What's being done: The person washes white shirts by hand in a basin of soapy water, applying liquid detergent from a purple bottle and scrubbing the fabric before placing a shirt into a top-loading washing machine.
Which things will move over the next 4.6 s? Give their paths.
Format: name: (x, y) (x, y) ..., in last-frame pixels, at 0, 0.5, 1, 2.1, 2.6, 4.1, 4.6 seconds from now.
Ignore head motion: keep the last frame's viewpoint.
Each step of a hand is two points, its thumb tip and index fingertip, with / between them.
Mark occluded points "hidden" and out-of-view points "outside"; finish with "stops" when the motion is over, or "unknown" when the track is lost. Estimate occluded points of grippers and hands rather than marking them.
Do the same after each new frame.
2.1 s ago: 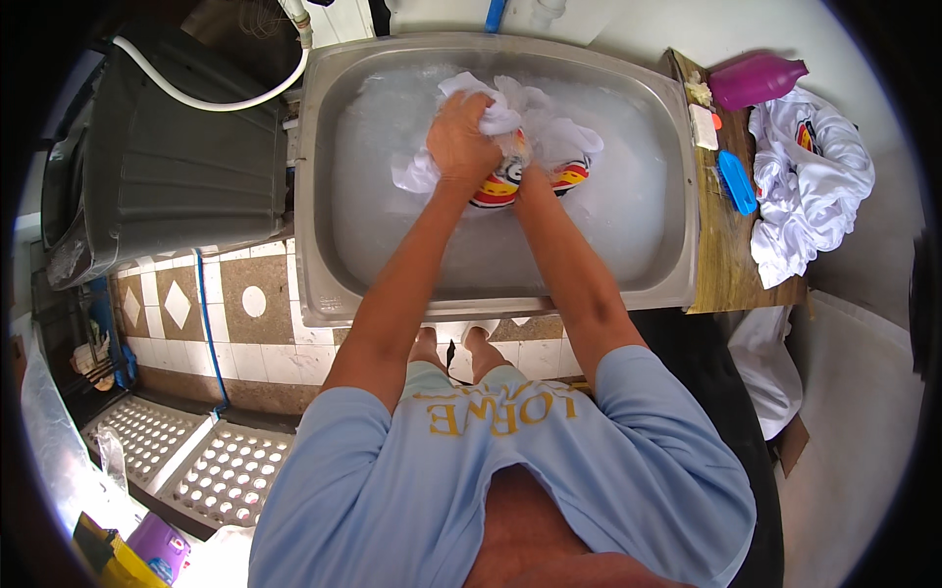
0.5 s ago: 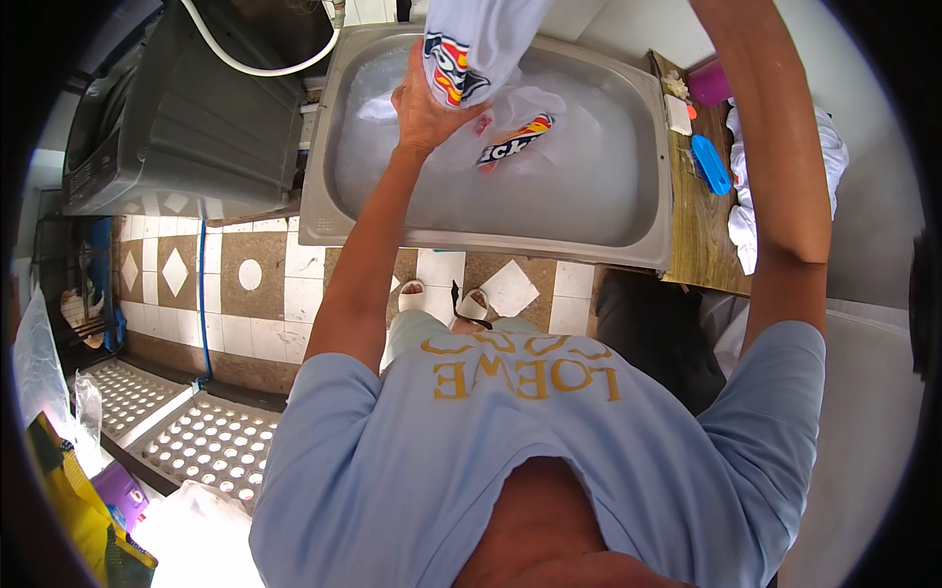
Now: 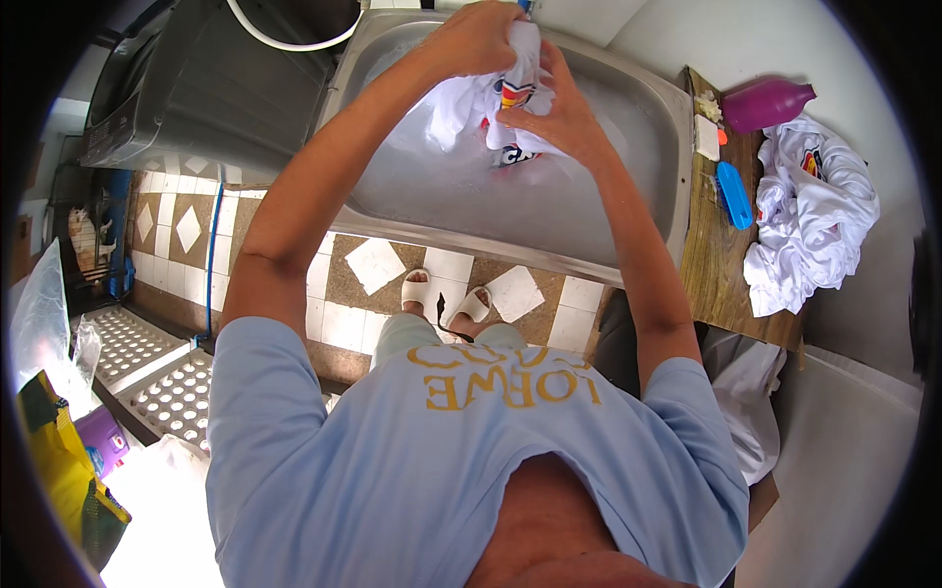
white shirt with colorful logo: (486, 91) (448, 63) (518, 110) (465, 105) (445, 110) (470, 86) (414, 68)
left hand: (514, 56)/(515, 29) (420, 55)/(483, 71) (515, 107)/(510, 94) (389, 100)/(448, 82) (411, 65)/(411, 67) (549, 133)/(556, 124) (468, 132)/(481, 117)
right hand: (505, 105)/(532, 61) (436, 42)/outside (571, 75)/(555, 79) (575, 77)/(527, 60) (491, 105)/(500, 85) (418, 90)/(435, 89) (362, 56)/(390, 62)

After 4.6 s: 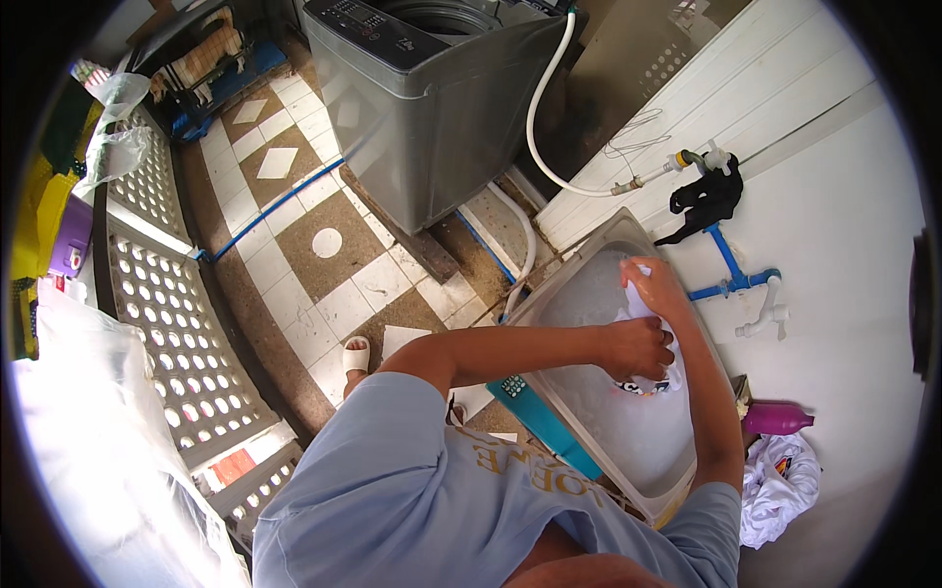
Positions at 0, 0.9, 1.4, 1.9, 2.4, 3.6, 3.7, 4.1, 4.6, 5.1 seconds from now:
white shirt with colorful logo: (643, 306) (265, 114) (235, 100) (207, 122) (214, 130) (195, 94) (197, 89) (207, 76) (192, 57) (189, 65)
left hand: (636, 371)/(654, 371) (257, 122)/(261, 126) (211, 71)/(212, 76) (173, 100)/(174, 102) (165, 144)/(165, 137) (178, 89)/(183, 96) (178, 79)/(182, 85) (191, 67)/(200, 70) (177, 41)/(179, 38) (181, 40)/(186, 36)
right hand: (624, 265)/(628, 282) (263, 61)/(261, 82) (259, 68)/(270, 76) (256, 92)/(260, 97) (260, 90)/(267, 98) (205, 65)/(202, 74) (209, 60)/(205, 69) (211, 64)/(207, 61) (215, 19)/(225, 3) (192, 48)/(197, 25)

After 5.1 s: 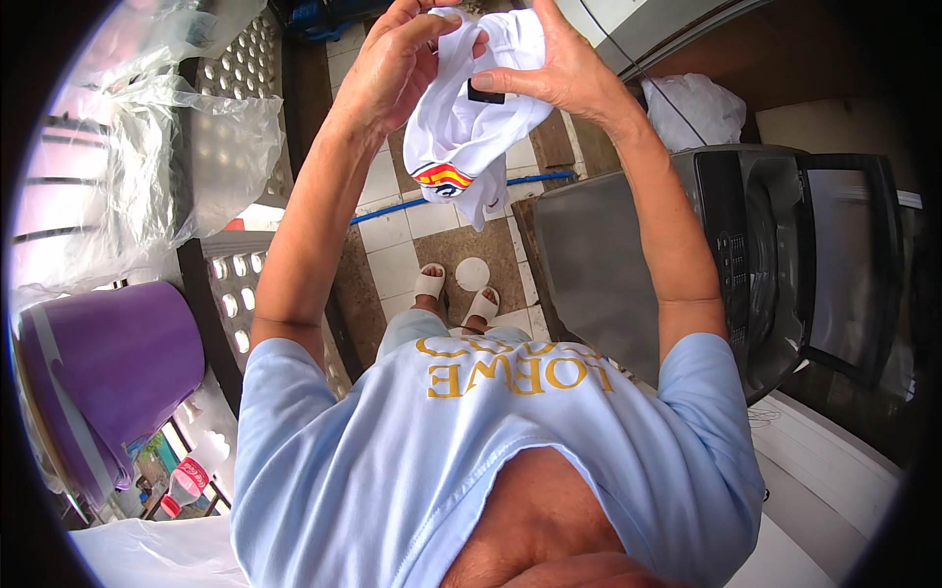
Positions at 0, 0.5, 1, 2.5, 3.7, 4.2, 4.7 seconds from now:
white shirt with colorful logo: (468, 121) (557, 70) (590, 79) (794, 330) hidden hidden hidden
left hand: (458, 18)/(467, 3) (477, 106)/(490, 85) (468, 55)/(471, 54) (862, 192)/(865, 185) (522, 563)/(507, 584) (517, 570)/(501, 578) outside
right hand: (485, 67)/outside outside (774, 29)/(766, 21) (831, 342)/(835, 332) (615, 480)/(615, 482) (513, 489)/(510, 486) (526, 520)/(522, 517)

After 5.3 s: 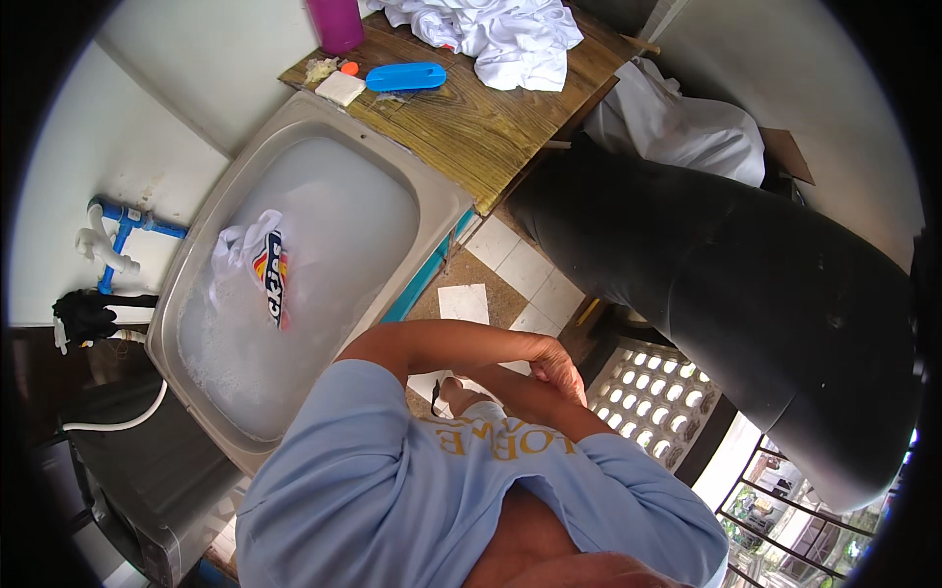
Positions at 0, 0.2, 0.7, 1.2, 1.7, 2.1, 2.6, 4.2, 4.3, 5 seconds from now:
white shirt with colorful logo: (256, 265) (256, 265) (256, 265) (256, 265) (256, 265) (256, 265) (256, 265) (280, 275) (279, 275) (253, 285)
left hand: (579, 414)/(576, 429) (594, 395)/(586, 414) (588, 372)/(581, 391) (594, 353)/(580, 369) (616, 295)/(617, 313) (634, 278)/(632, 293) (302, 226)/(290, 215) (226, 301)/(223, 299) (223, 301)/(221, 299) (174, 330)/(170, 330)
right hand: (518, 379)/(520, 379) (527, 369)/(528, 370) (523, 356)/(526, 357) (523, 339)/(527, 342) (540, 315)/(545, 317) (535, 309)/(541, 310) (349, 261)/(344, 257) (272, 192)/(264, 193) (273, 190)/(264, 191) (281, 143)/(274, 152)

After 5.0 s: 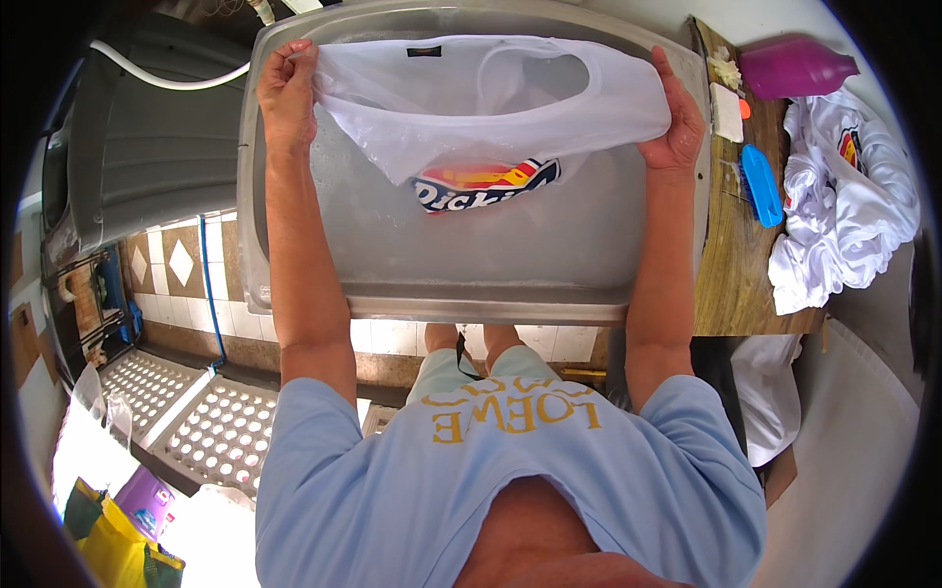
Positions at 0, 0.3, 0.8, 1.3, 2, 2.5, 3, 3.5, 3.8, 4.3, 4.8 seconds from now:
white shirt with colorful logo: (478, 129) (478, 139) (530, 127) (508, 142) (481, 154) (517, 159) (515, 142) (526, 149) (517, 147) (503, 181) (496, 172)
left hand: (321, 48)/(316, 41) (361, 90)/(347, 69) (408, 50)/(416, 26) (518, 94)/(504, 68) (592, 101)/(572, 98) (529, 126)/(519, 85) (492, 58)/(492, 49) (544, 15)/(539, 33) (514, 20)/(508, 29) (479, 78)/(478, 100) (492, 93)/(467, 94)
right hand: (658, 75)/(635, 60) (585, 80)/(570, 78) (677, 68)/(671, 44) (540, 86)/(551, 66) (576, 92)/(552, 88) (560, 109)/(566, 89) (599, 84)/(572, 68) (594, 88)/(566, 85) (599, 88)/(567, 74) (543, 137)/(528, 135) (555, 103)/(558, 114)

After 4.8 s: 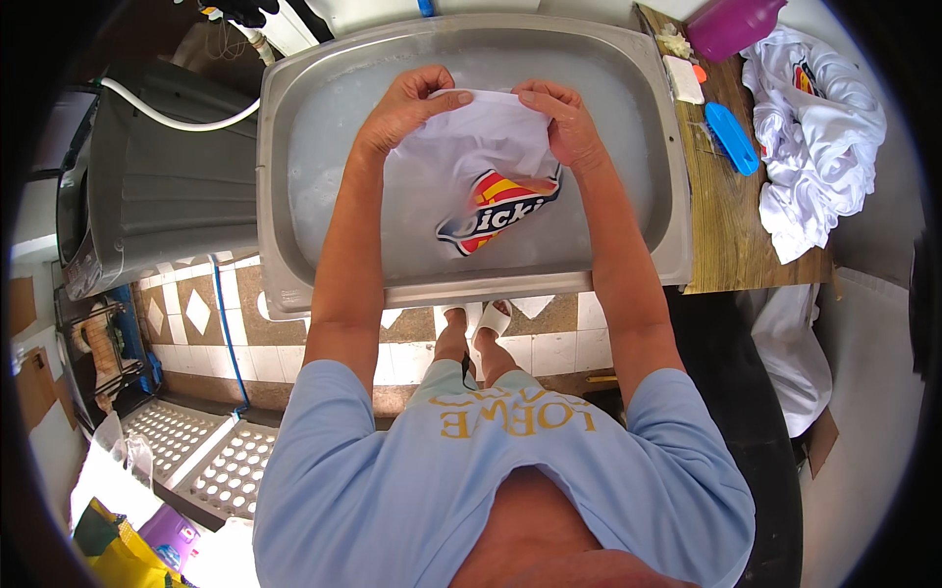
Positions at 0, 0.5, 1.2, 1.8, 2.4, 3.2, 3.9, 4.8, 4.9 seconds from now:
white shirt with colorful logo: (483, 165) (473, 166) (464, 179) (469, 176) (470, 180) (473, 178) (477, 171) (497, 150) (495, 154)
left hand: (468, 99)/(447, 104) (474, 82)/(460, 93) (513, 84)/(512, 81) (522, 84)/(525, 77) (516, 92)/(522, 80) (525, 82)/(513, 86) (505, 88)/(483, 92) (500, 54)/(496, 59) (498, 58)/(497, 63)
right hand: (522, 97)/(527, 106) (508, 79)/(502, 93) (523, 73)/(494, 83) (542, 77)/(520, 95) (536, 76)/(519, 88) (541, 74)/(514, 84) (555, 75)/(552, 77) (561, 74)/(571, 82) (557, 77)/(569, 86)

